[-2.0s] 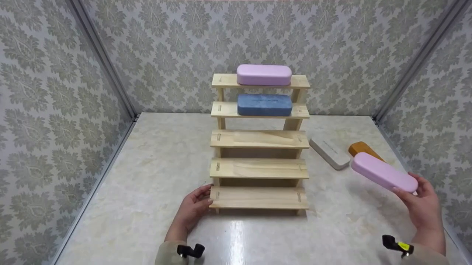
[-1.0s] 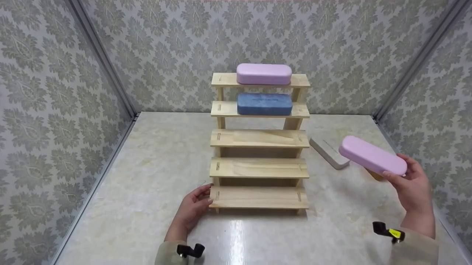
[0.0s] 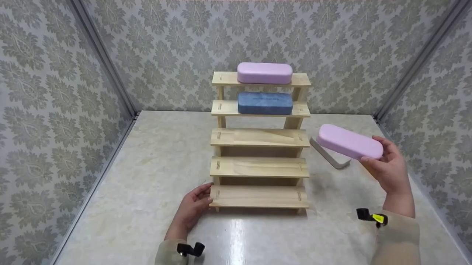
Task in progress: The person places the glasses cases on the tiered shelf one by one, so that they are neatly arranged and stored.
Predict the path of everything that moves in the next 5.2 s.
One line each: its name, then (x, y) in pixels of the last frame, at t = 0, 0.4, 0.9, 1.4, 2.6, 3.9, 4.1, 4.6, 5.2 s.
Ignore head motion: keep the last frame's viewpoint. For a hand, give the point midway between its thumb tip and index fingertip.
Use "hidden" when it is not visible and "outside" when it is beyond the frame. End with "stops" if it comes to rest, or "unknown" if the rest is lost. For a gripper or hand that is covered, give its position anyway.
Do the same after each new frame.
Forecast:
pink glasses case: (350, 143) (335, 137) (314, 134) (292, 133) (265, 132) stops
right hand: (362, 146) (347, 139) (326, 134) (304, 132) (276, 128) (277, 130) (278, 130) (286, 130) (299, 131)

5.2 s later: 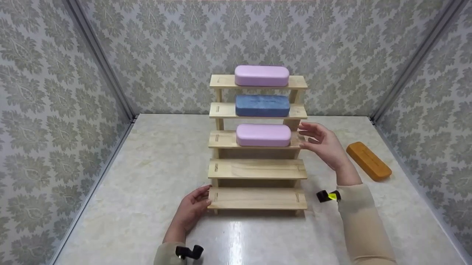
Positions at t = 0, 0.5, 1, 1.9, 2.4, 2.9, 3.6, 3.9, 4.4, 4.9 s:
white glasses case: (328, 152) (328, 152) (328, 152) (328, 152) (328, 152) (328, 152) (328, 150) (328, 150) (332, 150) (339, 150)
right hand: (296, 132) (312, 133) (326, 134) (345, 143) (344, 151) (339, 154) (334, 158) (334, 156) (338, 156) (345, 156)

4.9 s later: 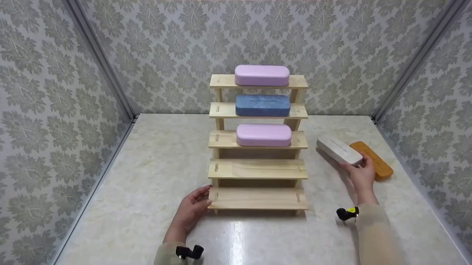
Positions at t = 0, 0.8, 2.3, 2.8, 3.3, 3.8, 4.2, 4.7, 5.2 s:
white glasses case: (339, 150) (347, 143) (333, 145) (311, 151) (289, 156) (271, 161) (265, 164) stops
right hand: (346, 156) (356, 151) (346, 151) (326, 156) (304, 158) (285, 160) (278, 161) stops

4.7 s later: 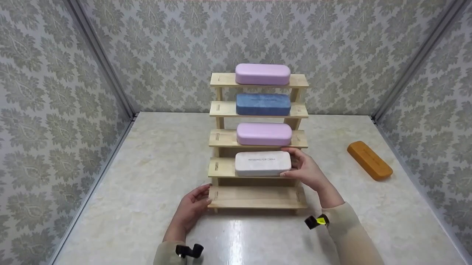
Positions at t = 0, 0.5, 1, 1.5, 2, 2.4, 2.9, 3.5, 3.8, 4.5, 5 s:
right hand: (275, 160) (276, 161) (276, 162) (279, 162) (288, 162) (297, 162) (316, 161) (344, 158) (360, 157) (384, 157) (381, 165)

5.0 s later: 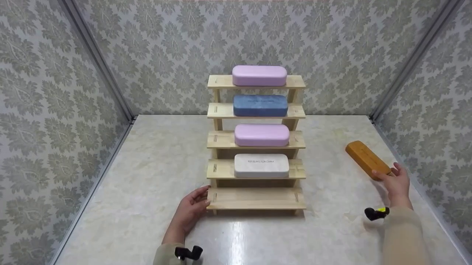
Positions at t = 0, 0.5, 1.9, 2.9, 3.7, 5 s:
orange glasses case: (368, 160) (368, 159) (373, 154) (369, 143) (350, 144) (278, 179)
right hand: (379, 165) (375, 168) (381, 160) (381, 152) (369, 152) (297, 179)

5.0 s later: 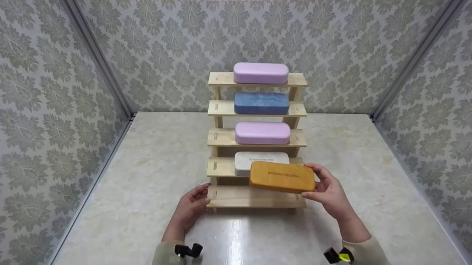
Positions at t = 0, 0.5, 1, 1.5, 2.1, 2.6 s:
orange glasses case: (282, 177) (267, 188) (262, 192) stops
right hand: (298, 177) (282, 186) (276, 189) stops

